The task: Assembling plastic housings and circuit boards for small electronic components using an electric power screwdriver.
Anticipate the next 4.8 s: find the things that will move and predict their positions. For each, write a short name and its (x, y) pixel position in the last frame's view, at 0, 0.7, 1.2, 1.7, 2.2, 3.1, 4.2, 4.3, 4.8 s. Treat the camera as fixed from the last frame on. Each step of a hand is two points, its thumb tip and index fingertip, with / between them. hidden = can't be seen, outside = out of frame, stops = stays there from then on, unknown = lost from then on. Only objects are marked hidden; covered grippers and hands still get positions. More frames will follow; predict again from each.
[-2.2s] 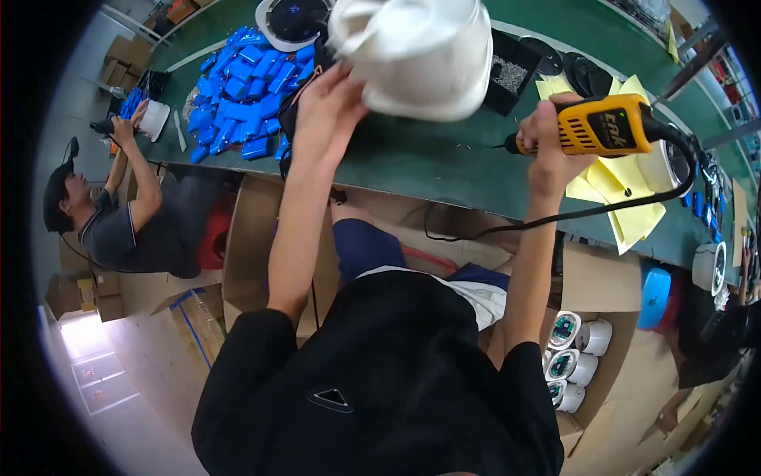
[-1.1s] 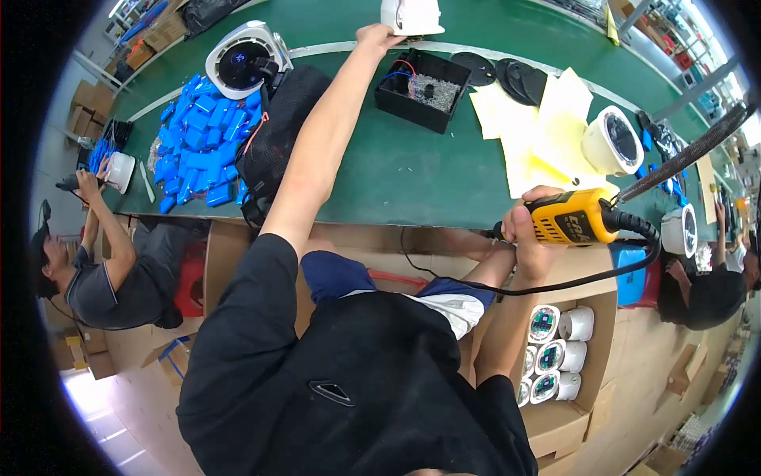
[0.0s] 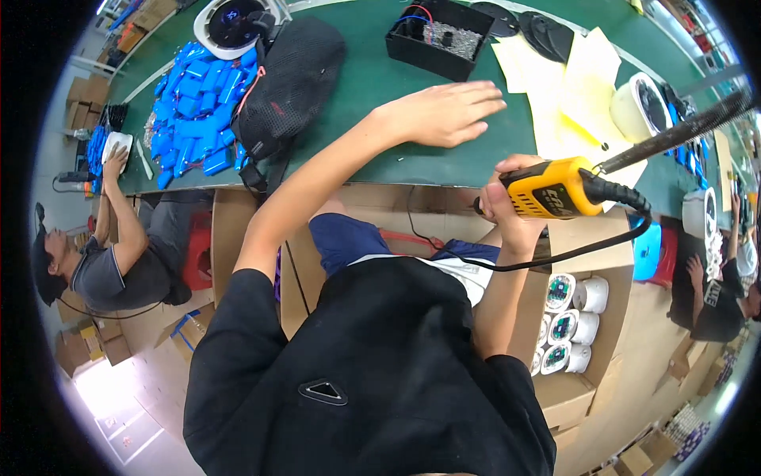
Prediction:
yellow electric screwdriver: (545, 190) (520, 192) (538, 207) (529, 209) (528, 206) (534, 212) (528, 208) (529, 210) (521, 202)
left hand: (478, 129)/(497, 113) (418, 152)/(440, 125) (428, 107)/(432, 99) (380, 131)/(402, 112) (420, 125)/(419, 113) (452, 30)/(456, 23) (385, 93)/(391, 86) stops
right hand: (476, 188)/(499, 169) (455, 186)/(474, 168) (466, 203)/(484, 186) (469, 197)/(484, 181) (458, 202)/(474, 184) (467, 206)/(487, 192) (463, 208)/(481, 192) (463, 209)/(482, 194) (457, 207)/(484, 177)

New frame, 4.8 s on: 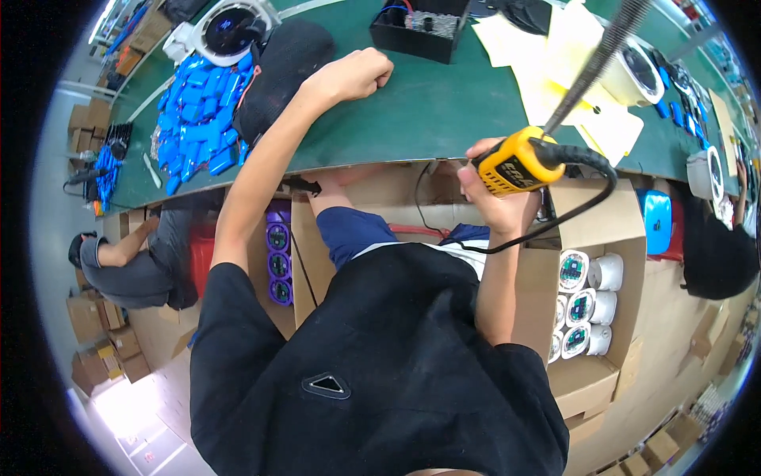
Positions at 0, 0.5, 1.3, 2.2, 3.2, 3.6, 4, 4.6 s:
yellow electric screwdriver: (515, 163) (446, 131) (302, 148) (275, 164) (583, 79) (546, 14) outside outside
white fan housing with circuit board: (572, 270) (572, 270) (566, 268) (628, 260) (351, 60) (394, 70) (390, 79) (387, 79)
left hand: (375, 82)/(379, 77) (447, 184)/(481, 99) (303, 179)/(310, 112) (336, 230)/(334, 146) (559, 119)/(545, 54) (389, 68)/(388, 32) (406, 115)/(400, 65) (407, 114)/(400, 66)
right hand: (452, 175)/(476, 143) (417, 163)/(443, 115) (551, 276)/(547, 284) (624, 305)/(640, 298) (499, 170)/(508, 85) (506, 19)/outside outside outside

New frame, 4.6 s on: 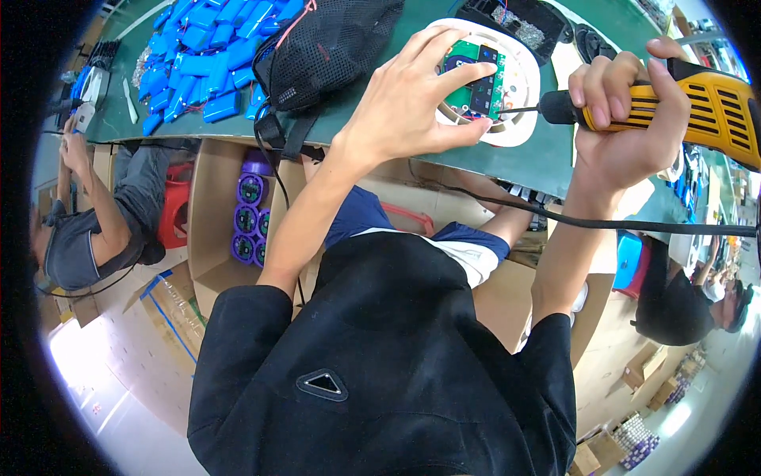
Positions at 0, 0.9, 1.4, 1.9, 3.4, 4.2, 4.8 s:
yellow electric screwdriver: (672, 105) (597, 33) (669, 75) (704, 197) (651, 5) outside outside
left hand: (475, 121)/(490, 70) (473, 121)/(486, 71) (482, 111)/(496, 93) (484, 99)/(479, 91) (450, 120)/(453, 87) (451, 120)/(449, 78) (450, 119)/(449, 77)
right hand: (664, 73)/(648, 37) outside (665, 33)/(636, 9) (710, 191)/(704, 121) unknown

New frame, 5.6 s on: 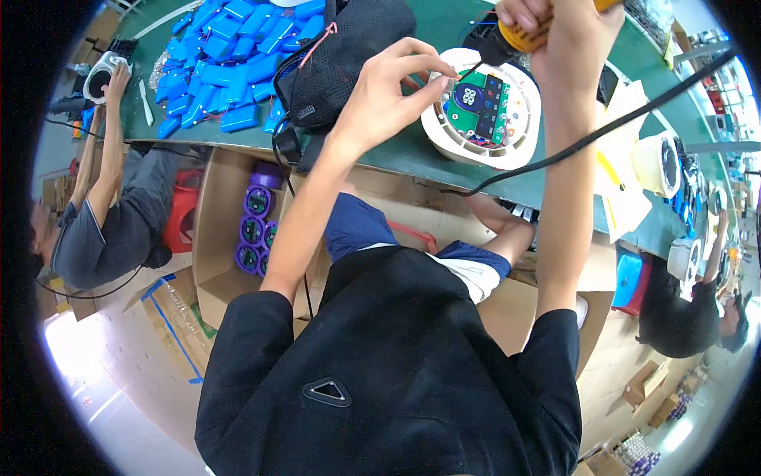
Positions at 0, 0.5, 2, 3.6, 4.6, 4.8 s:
yellow electric screwdriver: (547, 18) (644, 70) (633, 172) (622, 196) (622, 190) (625, 186)
white fan housing with circuit board: (480, 109) (480, 109) (480, 109) (480, 109) (464, 89) (481, 86)
left hand: (442, 83)/(449, 73) (454, 80)/(457, 70) (440, 99)/(436, 86) outside (396, 57)/(413, 66) (419, 78)/(435, 81)
right hand: outside (620, 13)/(617, 14) (589, 149)/(593, 141) (583, 174)/(586, 160) (567, 173)/(580, 159) (567, 167)/(581, 153)

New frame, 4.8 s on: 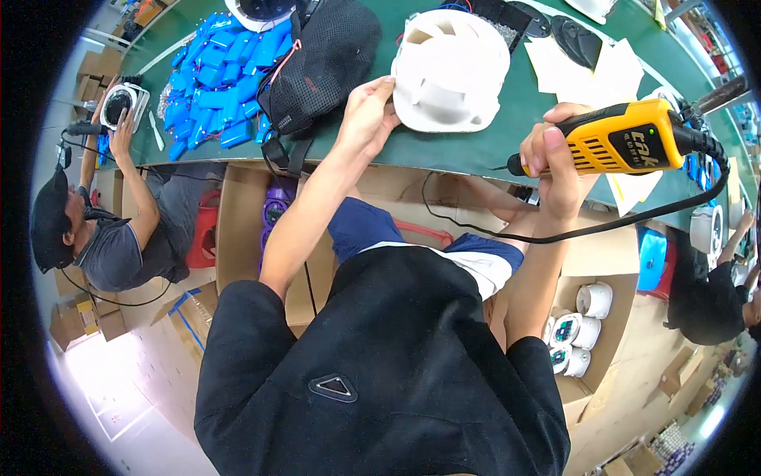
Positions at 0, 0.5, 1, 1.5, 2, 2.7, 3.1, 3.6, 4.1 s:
yellow electric screwdriver: (606, 140) (627, 135) (599, 49) (576, 41) (577, 46) (595, 48) (630, 61) (567, 48) (503, 44)
white fan housing with circuit board: (449, 71) (435, 74) (449, 81) (454, 82) (456, 85) (441, 82) (435, 75) (419, 64) (422, 71)
left hand: (392, 75)/(409, 76) (386, 77)/(372, 36) (459, 63)/(472, 36) (460, 61)/(474, 38) (464, 60)/(474, 47) (455, 60)/(476, 34) (449, 83)/(474, 43) (439, 77)/(448, 25) (443, 72)/(445, 24)
right hand: (535, 131)/(549, 114) (568, 112)/(576, 99) (556, 1)/(564, 4) outside outside outside/(549, 3) (591, 3)/(596, 6) outside outside

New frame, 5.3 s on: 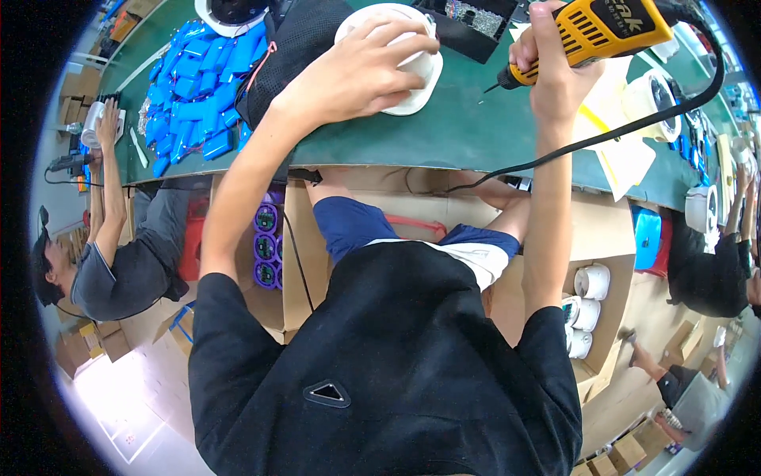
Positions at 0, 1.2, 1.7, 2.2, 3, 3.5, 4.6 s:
yellow electric screwdriver: (589, 33) (506, 38) (491, 34) (481, 42) (541, 18) (545, 35) (532, 32)
white fan housing with circuit board: (390, 59) (407, 75) (407, 78) (410, 78) (405, 74) (395, 66) (375, 67)
left hand: (401, 91)/(418, 76) (400, 89)/(431, 28) (407, 90)/(441, 28) (409, 91)/(433, 28) (403, 91)/(440, 27) (428, 83)/(441, 73) (410, 71)/(415, 63)
right hand: (578, 35)/(572, 26) outside outside outside outside outside/(494, 1) (491, 46)/(499, 30)

